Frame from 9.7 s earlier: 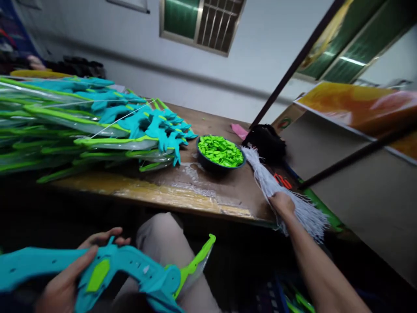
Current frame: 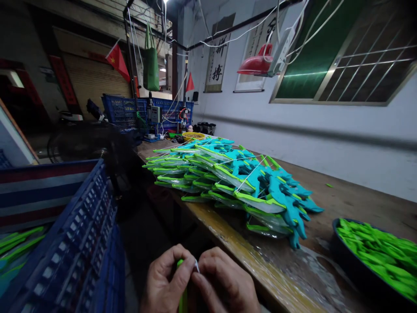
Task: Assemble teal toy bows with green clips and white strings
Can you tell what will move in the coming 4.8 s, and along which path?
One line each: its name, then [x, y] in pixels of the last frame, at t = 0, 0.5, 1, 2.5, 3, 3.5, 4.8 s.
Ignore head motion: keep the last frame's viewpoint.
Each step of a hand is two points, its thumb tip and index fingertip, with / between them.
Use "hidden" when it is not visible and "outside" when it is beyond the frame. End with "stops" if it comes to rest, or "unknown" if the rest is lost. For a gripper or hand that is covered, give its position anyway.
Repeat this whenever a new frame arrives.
teal toy bow with green limbs: [182, 296] [183, 303] [178, 303] hidden hidden outside hidden
white string: [196, 265] [199, 264] [198, 298] hidden hidden [231, 304] hidden
left hand: [193, 257]/[191, 274] [193, 266]/[197, 278] [192, 267]/[190, 285] unknown
right hand: [197, 275]/[195, 283] [198, 266]/[202, 276] [198, 280]/[194, 293] unknown

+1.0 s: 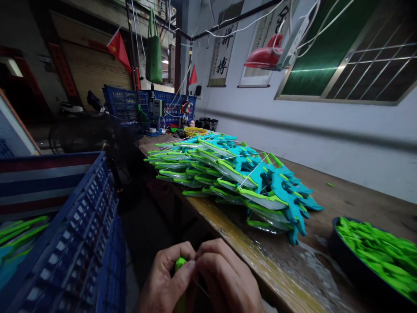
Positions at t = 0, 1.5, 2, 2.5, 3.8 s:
teal toy bow with green limbs: [181, 291] hidden hidden [208, 310] hidden
white string: [201, 288] hidden hidden [233, 294] hidden

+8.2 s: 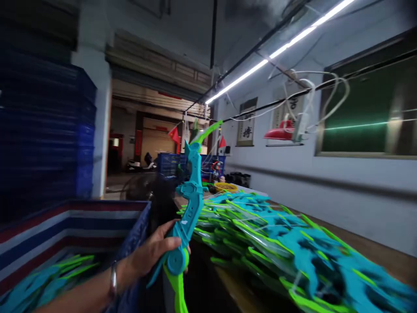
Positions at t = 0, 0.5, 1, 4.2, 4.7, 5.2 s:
teal toy bow with green limbs: [192, 193] [254, 259] [264, 281] hidden [257, 281] outside
left hand: [179, 235]/[184, 227] outside outside unknown

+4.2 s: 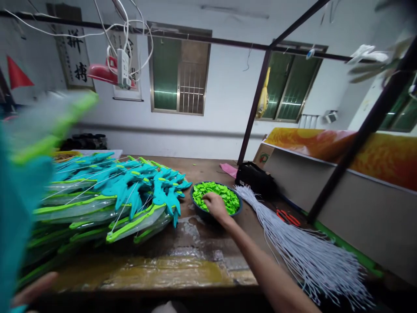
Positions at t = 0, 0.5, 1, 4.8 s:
teal toy bow with green limbs: hidden [27, 296] [89, 281] outside
right hand: [195, 202]/[196, 202] [210, 202]/[211, 204] [127, 273]/[123, 270] outside

